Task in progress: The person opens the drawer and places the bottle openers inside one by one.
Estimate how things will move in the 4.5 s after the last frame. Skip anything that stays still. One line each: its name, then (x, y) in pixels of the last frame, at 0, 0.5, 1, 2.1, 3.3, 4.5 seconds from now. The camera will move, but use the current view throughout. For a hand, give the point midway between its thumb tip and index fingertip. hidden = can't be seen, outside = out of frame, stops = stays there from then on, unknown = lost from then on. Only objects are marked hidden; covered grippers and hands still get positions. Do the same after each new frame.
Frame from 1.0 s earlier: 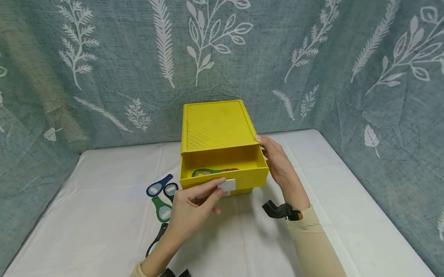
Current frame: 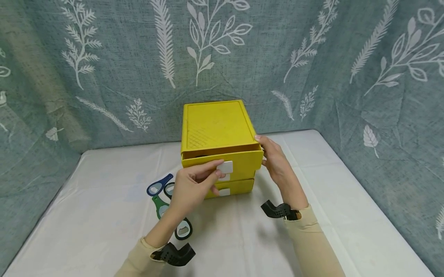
left hand: (213, 166) (213, 161) (211, 159) (211, 177) stops

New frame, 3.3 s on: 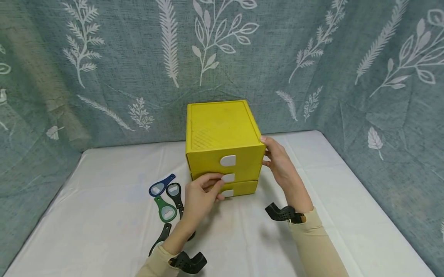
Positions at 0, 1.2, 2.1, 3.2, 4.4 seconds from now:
yellow middle drawer: (226, 177) (227, 178) (228, 181) (230, 193) (231, 194)
left hand: (215, 178) (216, 178) (217, 190) (220, 208) (151, 214)

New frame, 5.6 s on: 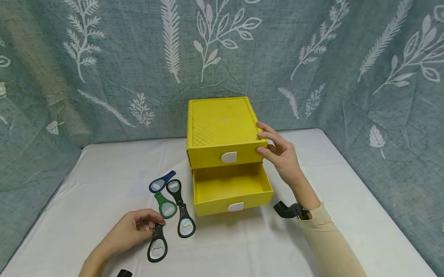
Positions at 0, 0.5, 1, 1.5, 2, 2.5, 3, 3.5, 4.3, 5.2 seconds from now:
black bottle opener: (157, 244) (168, 239) (168, 239) (167, 233) (165, 223) (164, 221) (162, 220) (159, 217) (158, 193) (219, 190)
left hand: (153, 224) (156, 226) (155, 226) (150, 226) (149, 223) (149, 223) (148, 219) (144, 215) (139, 195) (198, 182)

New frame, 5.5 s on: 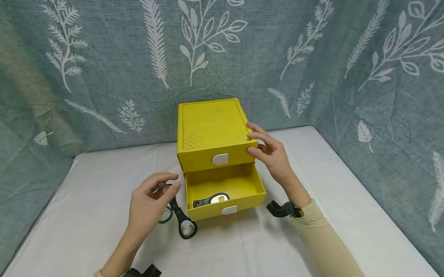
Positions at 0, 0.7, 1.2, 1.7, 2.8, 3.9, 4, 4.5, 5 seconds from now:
green bottle opener: (164, 215) (164, 215) (164, 215) (162, 211) (157, 215) stops
left hand: (171, 179) (134, 198) (144, 203) (154, 204) (143, 208) (141, 213) stops

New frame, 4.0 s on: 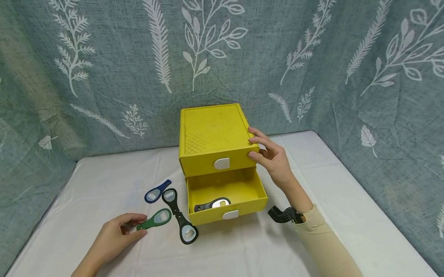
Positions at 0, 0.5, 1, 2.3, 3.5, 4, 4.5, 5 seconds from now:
green bottle opener: (157, 219) (158, 222) (155, 220) (154, 218) (146, 205) (154, 196) (189, 192) (210, 189)
left hand: (142, 221) (141, 221) (140, 219) (138, 218) (129, 206) (132, 198) (166, 189) (189, 185)

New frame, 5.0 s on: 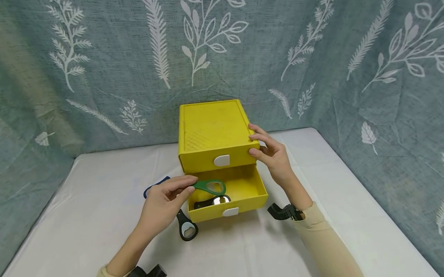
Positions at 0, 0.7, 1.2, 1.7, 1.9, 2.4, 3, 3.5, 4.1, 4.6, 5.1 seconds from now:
green bottle opener: (210, 187) (233, 199) stops
left hand: (188, 183) (183, 178) (157, 182) (162, 200) (167, 205) (172, 211) (172, 215) (170, 218) (167, 223) (165, 220) (164, 219)

